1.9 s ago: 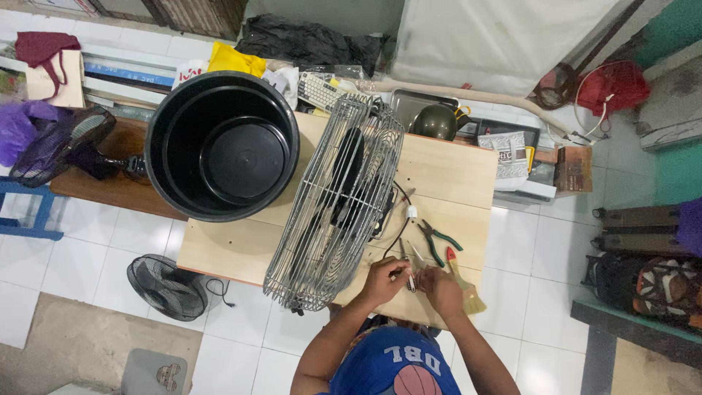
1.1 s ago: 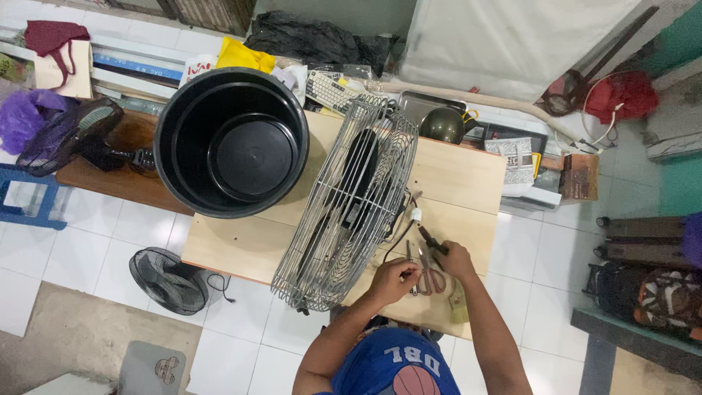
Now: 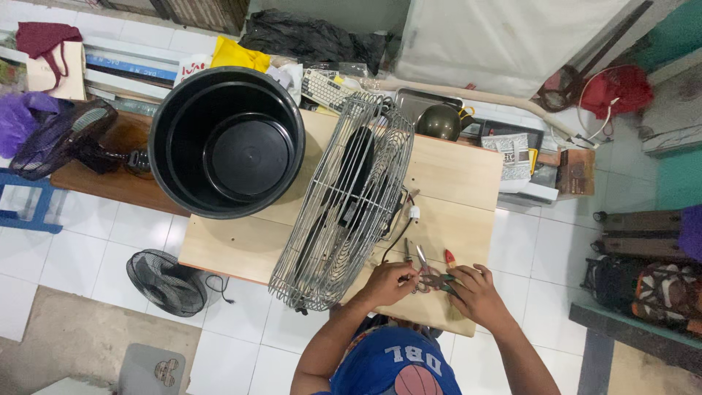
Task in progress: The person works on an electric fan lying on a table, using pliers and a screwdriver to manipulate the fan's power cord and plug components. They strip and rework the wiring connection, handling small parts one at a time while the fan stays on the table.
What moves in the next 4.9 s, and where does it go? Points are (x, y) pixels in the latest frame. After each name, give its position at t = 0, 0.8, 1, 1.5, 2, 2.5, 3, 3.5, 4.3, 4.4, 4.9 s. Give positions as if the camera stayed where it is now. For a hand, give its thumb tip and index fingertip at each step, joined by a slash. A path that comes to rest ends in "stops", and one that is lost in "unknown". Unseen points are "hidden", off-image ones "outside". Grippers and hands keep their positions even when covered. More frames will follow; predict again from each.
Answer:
green-handled pliers: (441, 282) (442, 286) (443, 288) (448, 294) (447, 286) (528, 263) (448, 270) stops
left hand: (417, 281)/(416, 277) (418, 287)/(416, 281) (418, 288)/(417, 280) (423, 298)/(421, 296) (427, 297)/(428, 290) (413, 285)/(412, 281) (422, 277)/(418, 274) stops
right hand: (449, 297)/(448, 280) (453, 299)/(452, 286) (451, 299)/(455, 282) (461, 299)/(455, 284) (458, 282)/(453, 275) (528, 264)/(534, 263) (450, 274)/(443, 250) (441, 279)/(435, 260) (447, 273)/(441, 252) (448, 274)/(441, 252) (453, 274)/(447, 257)

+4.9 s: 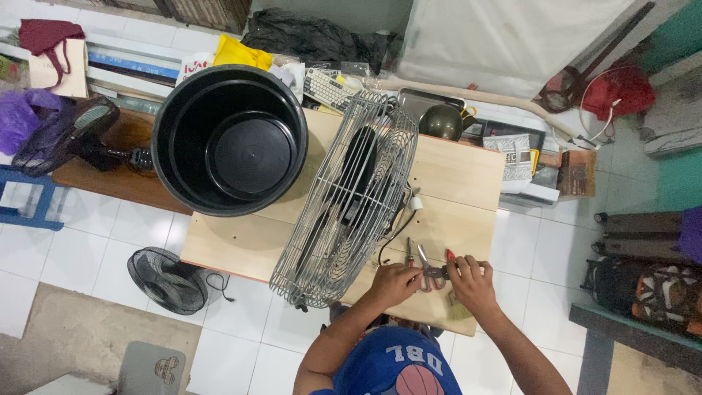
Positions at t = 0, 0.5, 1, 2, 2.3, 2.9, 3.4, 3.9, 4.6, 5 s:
green-handled pliers: (444, 271) (444, 273) (449, 280) (466, 269) (534, 249) (442, 253) (443, 231) stops
red-handled scissors: (427, 268) (427, 268) (427, 268) (427, 268) (427, 268) (427, 268) (427, 268) (427, 268) (424, 267) (447, 295)
left hand: (425, 275)/(423, 271) (425, 277)/(422, 272) (433, 288)/(428, 282) (428, 288)/(429, 282) (422, 283)/(421, 275) (420, 266)/(419, 263) (422, 260)/(421, 258) (423, 257)/(425, 256) (427, 268)/(427, 266) (426, 274)/(425, 274)
right hand: (453, 272)/(448, 255) (456, 275)/(449, 258) (456, 289)/(458, 270) (475, 257)/(481, 259) (528, 234)/(540, 245) (429, 251)/(435, 241) (437, 231)/(444, 218) (425, 240)/(435, 227) (420, 277)/(430, 275) (429, 305)/(438, 273)

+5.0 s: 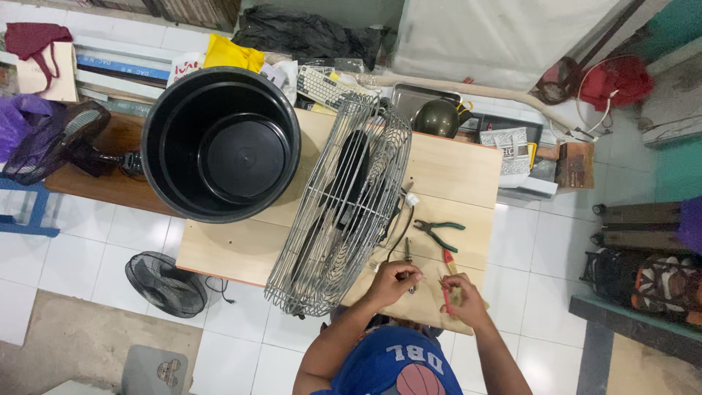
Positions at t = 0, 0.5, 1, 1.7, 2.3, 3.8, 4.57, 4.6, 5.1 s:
red-handled scissors: (446, 294) (432, 290) (435, 291) (435, 297) (444, 303) (436, 300) (442, 297) (443, 294) (422, 265)
left hand: (424, 275)/(423, 275) (425, 287)/(428, 284) (425, 289)/(429, 283) (427, 288)/(425, 290) (425, 290)/(430, 283) (432, 300)/(434, 296) (431, 290)/(431, 288) (429, 288)/(430, 286) (425, 285)/(428, 283)
right hand: (428, 306)/(436, 273) (421, 311)/(428, 277) (423, 307)/(434, 278) (427, 304)/(435, 291) (432, 302)/(436, 296) (428, 319)/(436, 289) (431, 304)/(438, 276) (432, 298)/(439, 271) (420, 273)/(423, 261)

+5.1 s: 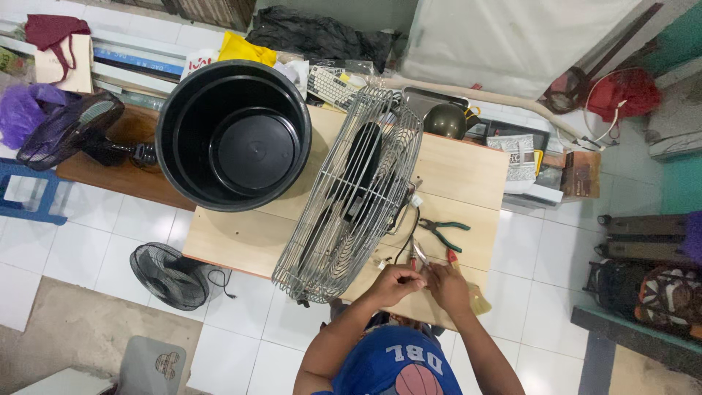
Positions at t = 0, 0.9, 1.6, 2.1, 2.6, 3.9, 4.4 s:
green-handled pliers: (441, 230) (436, 230) (447, 274) (452, 276) (458, 286) (526, 272) (437, 244)
black fan power cord: (406, 244) (400, 240) (378, 253) (379, 247) (386, 245) (400, 245) (410, 242)
left hand: (429, 282)/(431, 280) (425, 276)/(424, 272) (422, 286)/(421, 284) (428, 289)/(423, 285) (428, 294)/(430, 290) (415, 306)/(420, 300) (429, 285)/(429, 282)
right hand: (424, 271)/(427, 259) (432, 233)/(440, 229) (452, 284)/(452, 270) (458, 285)/(463, 273) (466, 290)/(473, 286) (522, 273)/(534, 274) (432, 249)/(441, 241)

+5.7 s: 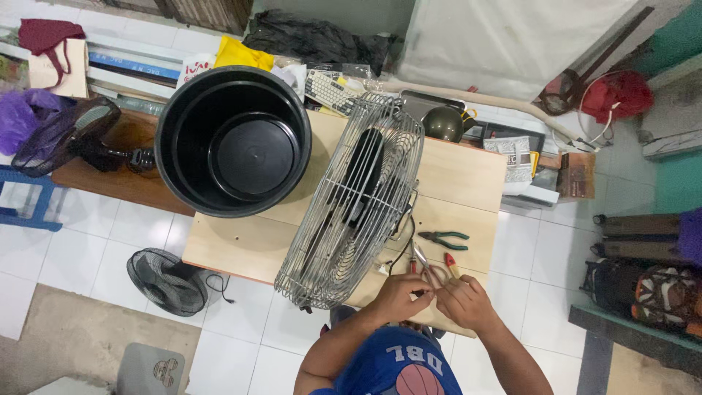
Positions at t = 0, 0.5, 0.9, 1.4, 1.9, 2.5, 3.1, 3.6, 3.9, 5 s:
right hand: (441, 294)/(440, 288) (455, 308)/(449, 297) (447, 299)/(446, 293) (444, 298)/(445, 296) (449, 306)/(445, 299) (451, 309)/(444, 298) (442, 302)/(445, 301) (445, 298)/(449, 294) (450, 301)/(444, 296) (446, 302)/(454, 293)

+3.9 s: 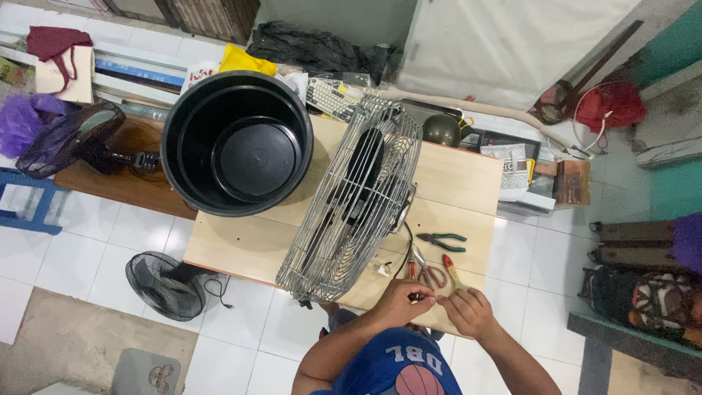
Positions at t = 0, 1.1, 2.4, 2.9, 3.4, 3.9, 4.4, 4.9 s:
black fan power cord: (406, 250) (402, 251) (403, 252) (402, 251) (398, 251) (395, 251) (399, 286) (390, 279)
left hand: (434, 301)/(432, 295) (431, 302)/(431, 295) (432, 304)/(430, 298) (433, 304)/(431, 298) (430, 306)/(429, 303) (425, 303)/(424, 299) (410, 297)/(411, 291) (389, 285)/(397, 277)
right hand: (447, 303)/(441, 297) (442, 303)/(450, 294) (439, 302)/(437, 300) (440, 300)/(439, 298) (442, 303)/(438, 300) (436, 303)/(438, 295) (420, 288)/(420, 285) (374, 276)/(374, 265)

